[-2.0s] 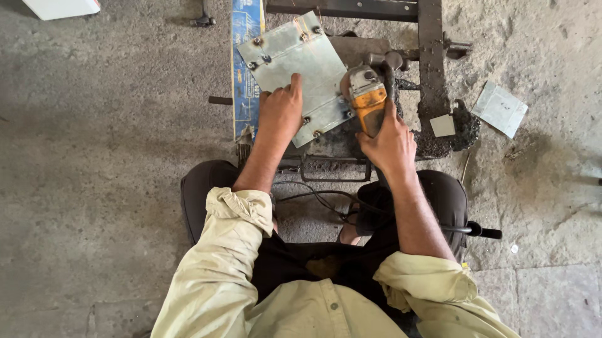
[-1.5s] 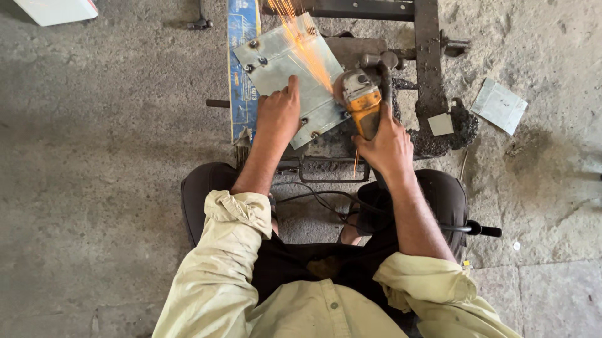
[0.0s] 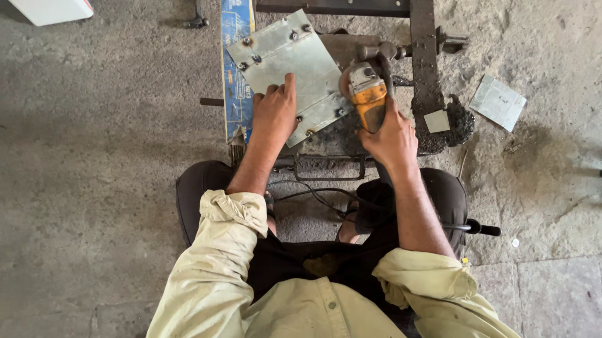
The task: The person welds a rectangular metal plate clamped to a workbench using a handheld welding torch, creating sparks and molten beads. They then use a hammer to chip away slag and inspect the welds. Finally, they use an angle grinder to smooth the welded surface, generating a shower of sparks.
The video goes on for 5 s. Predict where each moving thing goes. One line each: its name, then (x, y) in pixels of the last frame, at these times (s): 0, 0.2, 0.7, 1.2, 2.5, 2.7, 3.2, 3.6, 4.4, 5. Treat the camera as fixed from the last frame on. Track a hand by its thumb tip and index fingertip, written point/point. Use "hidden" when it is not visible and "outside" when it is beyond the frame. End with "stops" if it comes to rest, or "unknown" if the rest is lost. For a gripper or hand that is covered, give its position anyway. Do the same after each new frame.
orange angle grinder: (368, 97) (363, 100) (368, 112) (367, 110) (357, 103) (328, 121) (318, 118) (318, 119) (320, 113) (296, 119)
left hand: (283, 111)/(287, 77) (285, 112)/(287, 74) (284, 107)/(285, 76) (285, 109)/(284, 72) (274, 100)/(274, 63) (258, 98)/(250, 60) (259, 100)/(247, 59) (262, 97)/(251, 61) (261, 99)/(251, 61) (244, 78)/(209, 44)
right hand: (362, 133)/(390, 95) (358, 138)/(384, 98) (362, 149)/(386, 113) (362, 150)/(389, 111) (353, 140)/(377, 102) (333, 156)/(348, 116) (323, 155)/(337, 109) (323, 155)/(337, 107) (324, 152)/(339, 106) (308, 154)/(318, 108)

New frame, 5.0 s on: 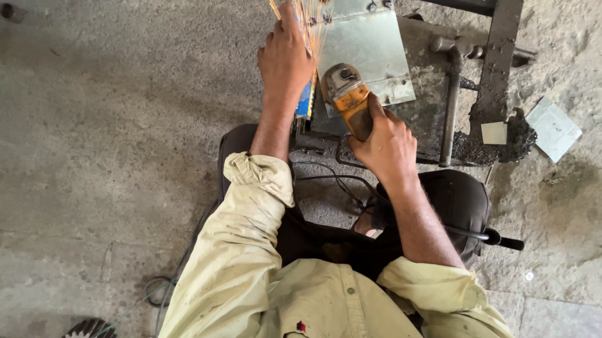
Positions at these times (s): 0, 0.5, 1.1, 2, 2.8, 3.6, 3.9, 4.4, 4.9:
orange angle grinder: (352, 101) (372, 100) (369, 101) (422, 101) (387, 107) (387, 108) (390, 108) (456, 97) (447, 98)
large welded metal plate: (358, 51) (357, 47) (362, 32) (361, 38) (380, 40) (380, 40) (381, 41) (368, 40) (343, 71)
left hand: (304, 48)/(280, 4) (305, 56)/(289, 16) (304, 57)/(292, 21) (339, 45)/(310, 36) (337, 43)/(326, 31) (337, 43)/(329, 30) (339, 45)/(330, 32) (323, 29)/(322, 11) (316, 30)/(328, 21)
right hand: (356, 140)/(378, 95) (369, 141)/(396, 95) (370, 143)/(396, 97) (405, 138)/(444, 102) (381, 145)/(412, 100) (381, 146)/(413, 101) (385, 147)/(418, 103) (430, 129)/(463, 104) (425, 132)/(469, 100)

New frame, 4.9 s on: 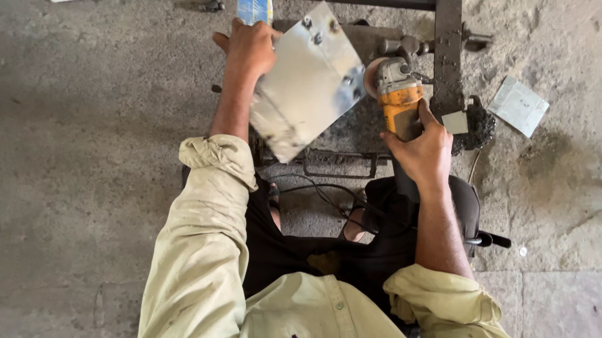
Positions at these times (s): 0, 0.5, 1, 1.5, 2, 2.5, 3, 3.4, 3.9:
orange angle grinder: (401, 99) (382, 105) (370, 112) (361, 110) (370, 105) (384, 102) (381, 101) (378, 101) (386, 110)
large welded metal plate: (303, 83) (291, 88) stops
left hand: (269, 48)/(279, 37) (300, 61)/(301, 49) (301, 97)/(304, 80) (301, 116)/(306, 113) (310, 131)/(313, 129) (311, 136)/(313, 134) (310, 141)/(313, 135) (311, 143)/(314, 137) (315, 135)/(318, 133)
right hand: (384, 134)/(422, 98) (374, 141)/(407, 102) (365, 149)/(392, 104) (360, 146)/(386, 101) (369, 141)/(398, 99) (377, 138)/(410, 99) (373, 137)/(406, 96) (371, 136)/(403, 96) (378, 146)/(409, 106)

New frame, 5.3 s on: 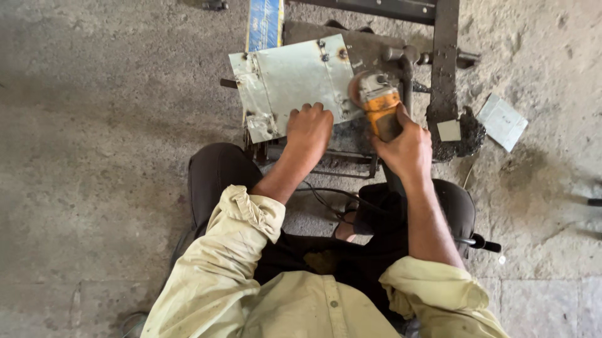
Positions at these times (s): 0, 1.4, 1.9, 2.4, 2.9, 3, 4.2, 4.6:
orange angle grinder: (381, 104) (369, 62) (379, 60) (371, 63) (367, 63) (369, 59) (369, 67) (383, 53)
left hand: (319, 132)/(321, 130) (321, 124)/(325, 115) (318, 124)/(323, 113) (321, 122)/(324, 115) (317, 123)/(321, 113) (317, 123)/(321, 113) (305, 123)/(302, 82) (315, 124)/(304, 82)
right hand: (372, 137)/(399, 101) (365, 99)/(393, 58) (373, 95)/(401, 60) (365, 100)/(392, 63) (363, 98)/(389, 64) (363, 97)/(388, 63) (366, 101)/(385, 67) (376, 90)/(397, 59)

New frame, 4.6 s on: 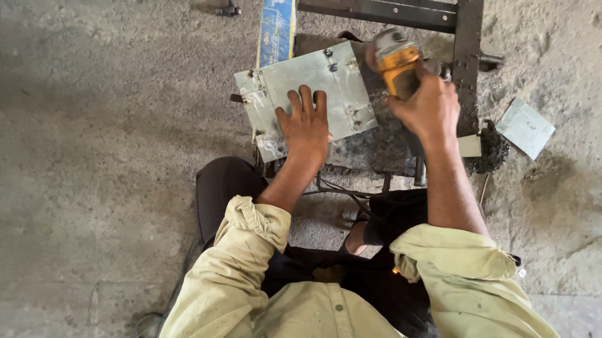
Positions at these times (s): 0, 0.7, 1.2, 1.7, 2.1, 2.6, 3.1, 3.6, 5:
orange angle grinder: (400, 64) (362, 67) (363, 64) (366, 62) (353, 54) (354, 52) (368, 60) (388, 57) (378, 58)
left hand: (327, 136)/(317, 93) (327, 137)/(315, 91) (316, 135)/(315, 92) (318, 130)/(315, 92) (312, 137)/(316, 93) (320, 133)/(316, 92) (320, 136)/(317, 89) (327, 130)/(317, 88) (329, 132)/(319, 87)
right hand: (391, 102)/(415, 69) (363, 108)/(387, 63) (361, 106)/(385, 64) (363, 105)/(388, 59) (353, 93)/(376, 50) (351, 89)/(377, 44) (367, 98)/(390, 59) (382, 99)/(410, 56) (372, 100)/(399, 56)

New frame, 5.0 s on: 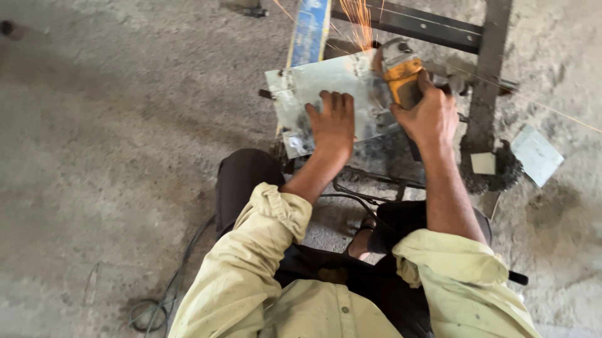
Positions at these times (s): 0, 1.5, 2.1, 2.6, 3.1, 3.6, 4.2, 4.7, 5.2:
orange angle grinder: (403, 72) (453, 74) (518, 94) (515, 102) (572, 152) (551, 159) (452, 129) (432, 110) (428, 107)
large welded metal plate: (332, 102) (356, 96) (354, 94) (350, 101) (334, 102) (394, 92) (384, 114) (378, 114) (377, 111)
left hand: (349, 138)/(344, 95) (334, 88)/(317, 78) (425, 184)/(424, 173) (369, 106)/(360, 68) (327, 90)/(306, 41) (362, 102)/(376, 99) (353, 146)/(359, 143) (368, 143)/(368, 139) (360, 144)/(364, 142)
right hand: (393, 111)/(422, 72) (429, 99)/(457, 69) (498, 111)/(515, 90) (491, 122)/(509, 104) (547, 162)/(567, 150) (526, 174)/(550, 161) (435, 161)/(473, 132) (424, 144)/(453, 111) (422, 140)/(452, 110)

